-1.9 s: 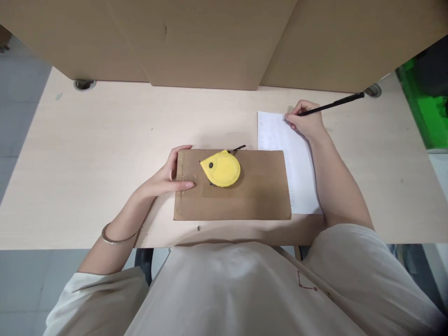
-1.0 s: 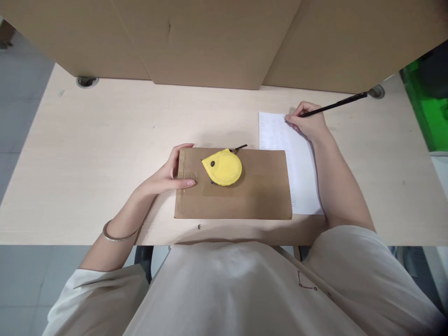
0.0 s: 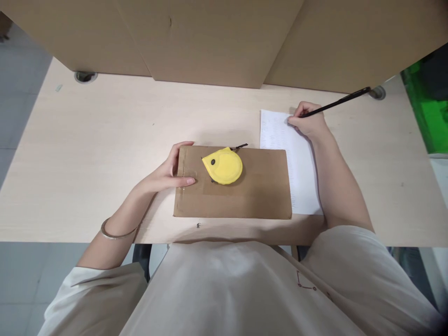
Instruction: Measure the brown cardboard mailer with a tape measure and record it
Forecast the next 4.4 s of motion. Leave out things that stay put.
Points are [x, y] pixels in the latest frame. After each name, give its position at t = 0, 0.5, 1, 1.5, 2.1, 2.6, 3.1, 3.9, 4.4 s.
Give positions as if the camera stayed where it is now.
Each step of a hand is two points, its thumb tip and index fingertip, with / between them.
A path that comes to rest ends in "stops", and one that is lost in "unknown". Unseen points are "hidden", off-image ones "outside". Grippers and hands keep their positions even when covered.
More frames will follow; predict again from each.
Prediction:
brown cardboard mailer box: [233, 183] [233, 183] [233, 183] [233, 183] [233, 183] [233, 183] [221, 168] [234, 170] [237, 171]
yellow tape measure: [225, 166] [225, 166] [225, 166] [225, 166] [242, 162] [320, 164] [295, 94] [220, 79] [245, 76]
black pen: [333, 104] [331, 102] [307, 102] [296, 125] [315, 149] stops
left hand: [194, 185]/[193, 144] [193, 184]/[193, 144] [194, 183]/[194, 144] [196, 183]/[196, 144] [173, 153]/[190, 139] [179, 165]/[183, 139] [221, 239]/[179, 188] [224, 110]/[219, 85] [212, 87]/[230, 98]
right hand: [282, 121]/[298, 118] [281, 121]/[298, 119] [289, 121]/[307, 130] [292, 133]/[300, 138] [237, 183]/[233, 150] [331, 152]/[309, 152] [357, 45]/[279, 88] [193, 64]/[212, 72] [223, 65]/[235, 78]

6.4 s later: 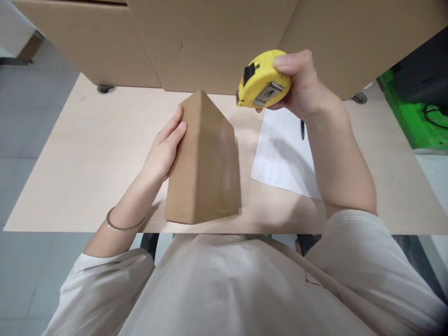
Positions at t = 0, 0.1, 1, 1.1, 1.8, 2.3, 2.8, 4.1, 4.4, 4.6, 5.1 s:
brown cardboard mailer box: [203, 161] [200, 162] [231, 179] [232, 179] [230, 178] [230, 178] [230, 177] [231, 168] stops
yellow tape measure: [264, 80] [264, 87] [217, 124] [222, 123] [280, 124] [273, 126] [216, 127] [295, 175] [232, 137] [188, 134] [202, 136]
left hand: [187, 120]/[185, 105] [186, 127]/[181, 112] [210, 151]/[202, 128] [209, 148]/[204, 128] [207, 131]/[210, 130] [208, 130]/[210, 129] [204, 126]/[214, 126] [202, 152]/[196, 131] [201, 153]/[194, 137] [201, 158]/[203, 145] [192, 144]/[199, 142]
right hand: [264, 66]/[251, 87] [265, 75]/[254, 96] [205, 122]/[216, 130] [210, 123]/[219, 130] [272, 124]/[274, 129] [267, 125]/[266, 130] [208, 129]/[215, 130] [291, 171]/[283, 175] [222, 139]/[228, 136] [172, 130]/[189, 135] [188, 139]/[204, 140]

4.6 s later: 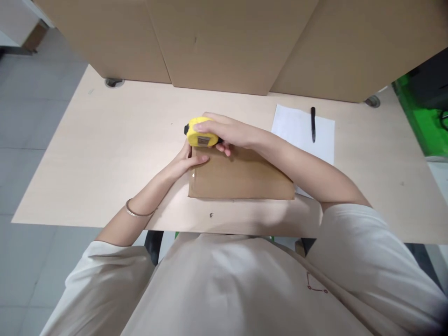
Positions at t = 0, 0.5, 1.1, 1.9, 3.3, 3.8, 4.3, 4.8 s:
yellow tape measure: [202, 133] [215, 134] [297, 131] [313, 139] [237, 158] stops
black pen: [313, 124] [313, 124] [313, 124] [313, 124] [313, 124] [336, 97] [339, 108] [343, 102]
left hand: [211, 157]/[213, 143] [203, 142]/[208, 140] [199, 138]/[205, 139] [199, 137]/[204, 139] [203, 170]/[206, 137] stops
right hand: [185, 127]/[200, 133] [200, 137]/[215, 139] [293, 131]/[287, 136] [311, 138]/[304, 139] [315, 122]/[318, 132] [300, 100]/[313, 108] [297, 114]/[314, 114] [298, 111]/[314, 113]

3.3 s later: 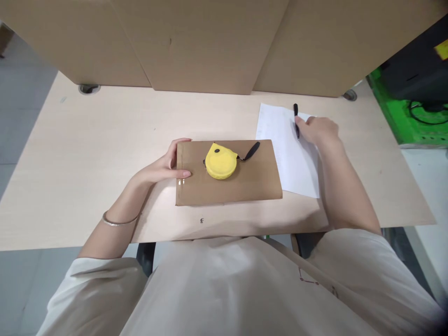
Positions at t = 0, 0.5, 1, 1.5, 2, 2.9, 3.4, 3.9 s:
black pen: [296, 121] [315, 95] [319, 105] [322, 100] [321, 101] [316, 100] [292, 107] [283, 115]
right hand: [298, 118]/[302, 128] [282, 98]/[295, 106] [281, 111]/[296, 111] [281, 109]/[297, 110] [280, 108]/[296, 110] [279, 115]/[292, 113] [283, 122]/[295, 130] [276, 123]/[283, 125]

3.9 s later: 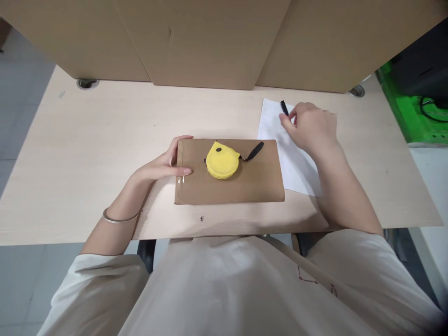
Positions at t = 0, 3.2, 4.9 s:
brown cardboard mailer box: [229, 171] [238, 166] hidden
yellow tape measure: [223, 161] [254, 77] [241, 76]
black pen: [286, 112] [293, 125] [293, 125]
left hand: [190, 174]/[193, 138] [225, 85]/[235, 93] unknown
right hand: [279, 120]/[286, 122] [241, 63]/[239, 74] [233, 63]/[239, 85]

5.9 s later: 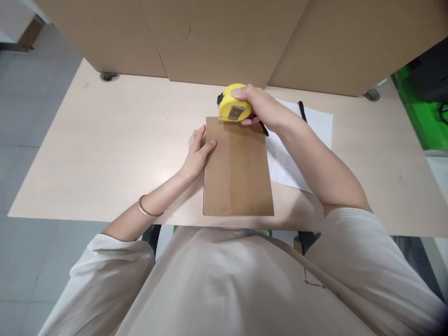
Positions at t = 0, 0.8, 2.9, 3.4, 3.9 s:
brown cardboard mailer box: [237, 165] [238, 169] [237, 169] [237, 165] [221, 152]
yellow tape measure: [234, 104] [223, 111] [222, 113] [269, 93] [310, 101]
left hand: [216, 139]/[211, 121] [211, 118]/[216, 120] [210, 115]/[218, 117] [205, 216]/[196, 165] [159, 167]/[169, 146]
right hand: [225, 94]/[231, 105] [211, 108]/[224, 113] [211, 118]/[230, 120] [263, 85]/[260, 96] [310, 92]/[294, 96]

